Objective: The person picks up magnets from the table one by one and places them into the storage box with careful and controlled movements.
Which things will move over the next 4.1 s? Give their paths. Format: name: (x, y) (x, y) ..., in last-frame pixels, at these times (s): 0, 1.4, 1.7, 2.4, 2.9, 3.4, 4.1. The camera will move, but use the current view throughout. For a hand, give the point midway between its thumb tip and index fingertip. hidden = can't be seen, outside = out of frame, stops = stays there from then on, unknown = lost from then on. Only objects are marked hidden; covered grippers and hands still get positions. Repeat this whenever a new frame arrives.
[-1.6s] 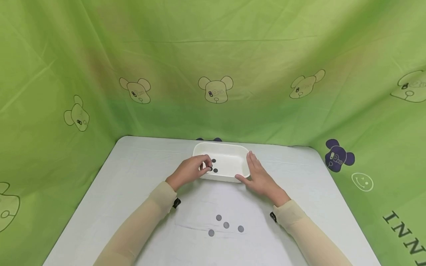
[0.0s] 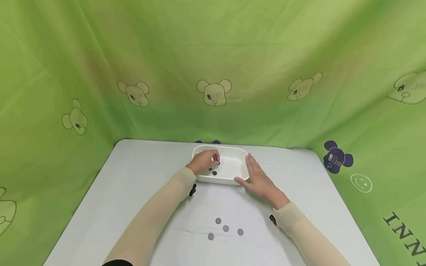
left hand: (230, 162) (232, 163) (232, 163) (229, 158) (217, 157) (210, 157) (212, 159)

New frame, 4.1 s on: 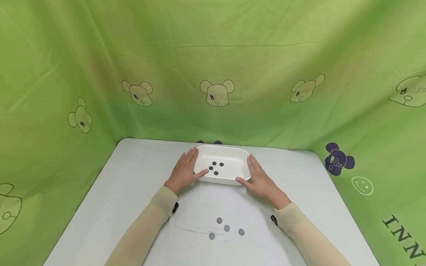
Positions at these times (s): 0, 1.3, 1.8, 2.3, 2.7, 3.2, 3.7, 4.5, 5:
small round dark gray magnet: (242, 232) (242, 232) (242, 232) (242, 232) (242, 232) (242, 232) (242, 232) (239, 232) (235, 216)
right hand: (254, 167) (255, 172) (256, 190) (255, 212) (254, 226) (253, 230) (252, 233) (250, 232) (248, 216)

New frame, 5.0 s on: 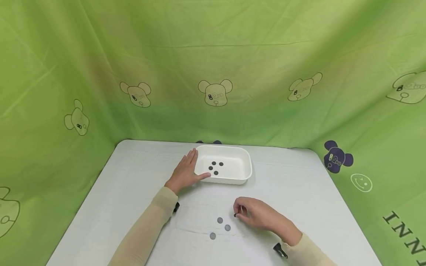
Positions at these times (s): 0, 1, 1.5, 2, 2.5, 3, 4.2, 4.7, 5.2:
small round dark gray magnet: (235, 215) (231, 184) (229, 175) (227, 172) (224, 173) stops
right hand: (248, 215) (243, 185) (242, 176) (239, 172) (237, 172) stops

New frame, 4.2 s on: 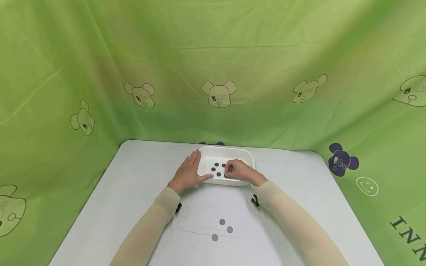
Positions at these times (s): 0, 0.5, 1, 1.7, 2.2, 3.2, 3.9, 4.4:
right hand: (237, 175) (237, 174) (237, 173) (239, 172) (242, 175) (244, 211) (241, 226) (242, 229)

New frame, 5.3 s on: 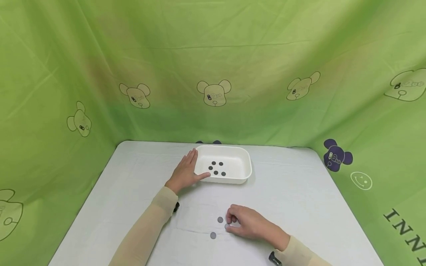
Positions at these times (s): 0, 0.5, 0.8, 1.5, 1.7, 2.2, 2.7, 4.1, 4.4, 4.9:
small round dark gray magnet: (227, 227) (226, 227) (226, 228) (227, 213) (229, 206) (232, 185) (233, 173) (229, 169) stops
right hand: (238, 227) (237, 228) (237, 227) (240, 213) (242, 205) (245, 185) (246, 173) (241, 168) stops

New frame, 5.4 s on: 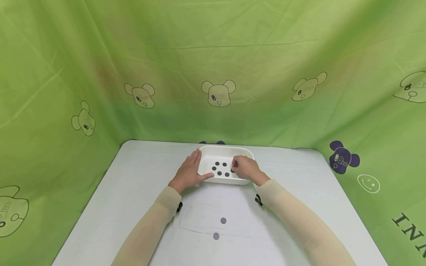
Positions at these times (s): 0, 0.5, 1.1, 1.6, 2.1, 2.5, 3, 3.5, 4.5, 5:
right hand: (244, 169) (244, 169) (245, 168) (245, 168) (245, 169) (246, 173) (244, 179) (241, 192) (235, 213) (234, 216)

